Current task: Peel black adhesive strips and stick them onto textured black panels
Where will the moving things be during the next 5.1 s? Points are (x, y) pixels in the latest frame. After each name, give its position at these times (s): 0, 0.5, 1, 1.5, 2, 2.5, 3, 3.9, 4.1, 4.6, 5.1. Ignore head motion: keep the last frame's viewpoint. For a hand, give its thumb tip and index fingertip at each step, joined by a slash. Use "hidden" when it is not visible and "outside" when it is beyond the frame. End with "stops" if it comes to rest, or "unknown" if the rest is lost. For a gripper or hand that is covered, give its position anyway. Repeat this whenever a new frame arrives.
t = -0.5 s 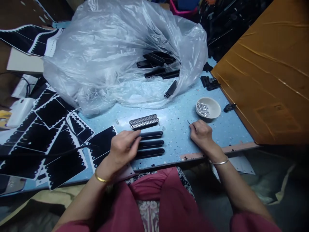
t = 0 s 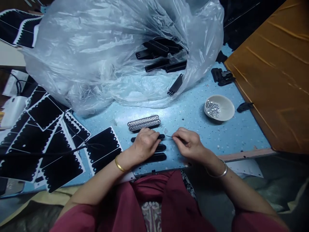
thin metal pick: (169, 136) (167, 137) (166, 138) (191, 121) (189, 123) stops
panel covered with glossy black strip: (148, 138) (148, 138) (148, 139) (148, 139) (149, 139) (148, 138) (148, 139) (144, 140) (145, 141) stops
left hand: (161, 140)/(159, 139) (160, 140)/(159, 140) (160, 140)/(159, 141) (160, 141)/(160, 141) (159, 141)/(159, 141) (159, 141)/(159, 141) (159, 141)/(159, 138) (144, 164)/(144, 148) (143, 159)/(145, 147) (144, 159)/(145, 149) (86, 195)/(92, 196)
right hand: (174, 137)/(172, 142) (170, 137)/(169, 143) (168, 137)/(168, 143) (192, 127)/(188, 123) (163, 134)/(164, 138) (163, 136)/(165, 139) (166, 134)/(165, 136) (149, 152)/(146, 142) (154, 147)/(149, 142) (150, 144)/(153, 138) (131, 174)/(124, 171)

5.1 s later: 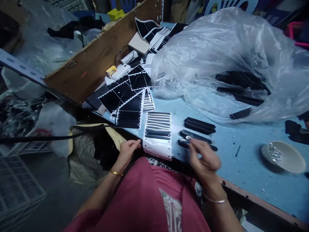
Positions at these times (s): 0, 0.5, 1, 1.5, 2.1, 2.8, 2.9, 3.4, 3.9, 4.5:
white sheet of black adhesive strips: (158, 135) (156, 141) (157, 134) (158, 135) (155, 122) stops
black adhesive strip: hidden (155, 148) (159, 142) (162, 140) (199, 133) (201, 128) (211, 127) (216, 131) (201, 130) (198, 129)
left hand: (141, 140)/(140, 145) (147, 149)/(147, 146) (157, 144)/(157, 144) (161, 142)/(160, 140) (176, 129)/(176, 122) (200, 128)/(199, 122) (194, 126)/(192, 119) (187, 125)/(188, 122) (187, 127)/(189, 121) (188, 127)/(190, 124)
right hand: (190, 145)/(187, 140) (155, 151)/(153, 146) (158, 144)/(154, 141) (160, 140)/(156, 140) (212, 135)/(204, 131) (212, 133)/(208, 130) (216, 132)/(214, 130) (216, 135)/(215, 133) (211, 135)/(209, 133) (206, 133)/(203, 131)

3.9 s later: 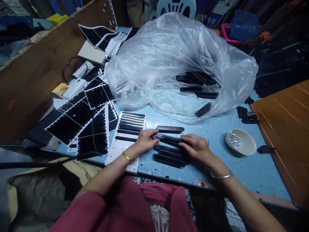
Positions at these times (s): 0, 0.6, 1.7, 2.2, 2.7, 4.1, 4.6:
right hand: (181, 144)/(179, 141) (176, 143)/(173, 140) (176, 142)/(174, 141) (175, 141)/(175, 141) (176, 141)/(175, 142) (178, 141)/(174, 137) (178, 141)/(173, 137)

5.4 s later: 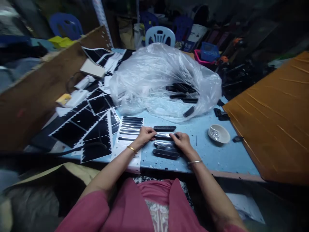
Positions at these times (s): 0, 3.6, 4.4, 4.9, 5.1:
white sheet of black adhesive strips: (128, 141) (138, 153) (136, 155) (135, 140) (130, 140)
black adhesive strip: hidden (135, 145) (134, 146) (171, 121) (180, 138)
left hand: (158, 133)/(157, 135) (129, 136)/(128, 140) (129, 138)/(125, 147) (122, 119)/(124, 124) (124, 117)/(124, 120)
right hand: (171, 133)/(173, 137) (136, 145)/(134, 140) (129, 147)/(132, 146) (177, 124)/(176, 125) (191, 132)/(189, 137)

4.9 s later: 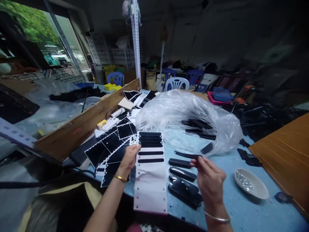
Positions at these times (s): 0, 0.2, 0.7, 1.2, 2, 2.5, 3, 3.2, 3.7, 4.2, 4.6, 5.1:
white sheet of black adhesive strips: (151, 169) (144, 170) stops
black adhesive strip: (188, 155) (198, 175) (180, 181) (177, 181) (189, 189) (193, 183) (189, 177) (184, 162) (181, 165) stops
left hand: (144, 146)/(144, 151) (143, 145)/(143, 147) (181, 186)/(181, 188) (179, 182)/(183, 185) (188, 190)/(186, 186) (183, 183)/(180, 173) (173, 171)/(173, 173) (170, 163)/(170, 159) (173, 166)/(173, 161) stops
right hand: (194, 160)/(193, 161) (209, 170)/(208, 176) (186, 179)/(184, 190) (183, 180)/(176, 181) (197, 198)/(192, 190) (202, 190)/(198, 187) (194, 180)/(192, 180) (194, 168)/(191, 166) (190, 168)/(190, 171) (188, 167)/(187, 170) stops

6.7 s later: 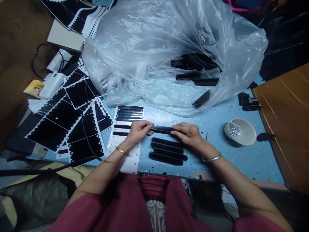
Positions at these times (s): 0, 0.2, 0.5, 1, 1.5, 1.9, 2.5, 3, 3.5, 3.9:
black adhesive strip: (163, 130) (163, 130) (163, 129) (165, 129) (165, 129) (165, 129) (164, 129) (165, 138) (169, 142) (166, 142)
textured black panel: hidden hidden hidden (165, 132) (166, 133) (166, 132) (163, 132) (165, 144) hidden hidden
left hand: (155, 125)/(154, 125) (155, 125)/(154, 125) (155, 125)/(155, 125) (156, 126)/(154, 126) (156, 131)/(155, 125) (156, 132)/(155, 126) (156, 133)/(155, 128) (160, 135)/(159, 133) (163, 155)/(169, 143) (162, 157)/(164, 144)
right hand: (172, 132)/(170, 130) (172, 132)/(170, 130) (173, 132)/(170, 130) (178, 126)/(179, 126) (177, 132)/(179, 128) (177, 124)/(179, 132) (171, 122)/(176, 131) (174, 133)/(173, 135) (174, 144)/(167, 137) (165, 158)/(171, 138)

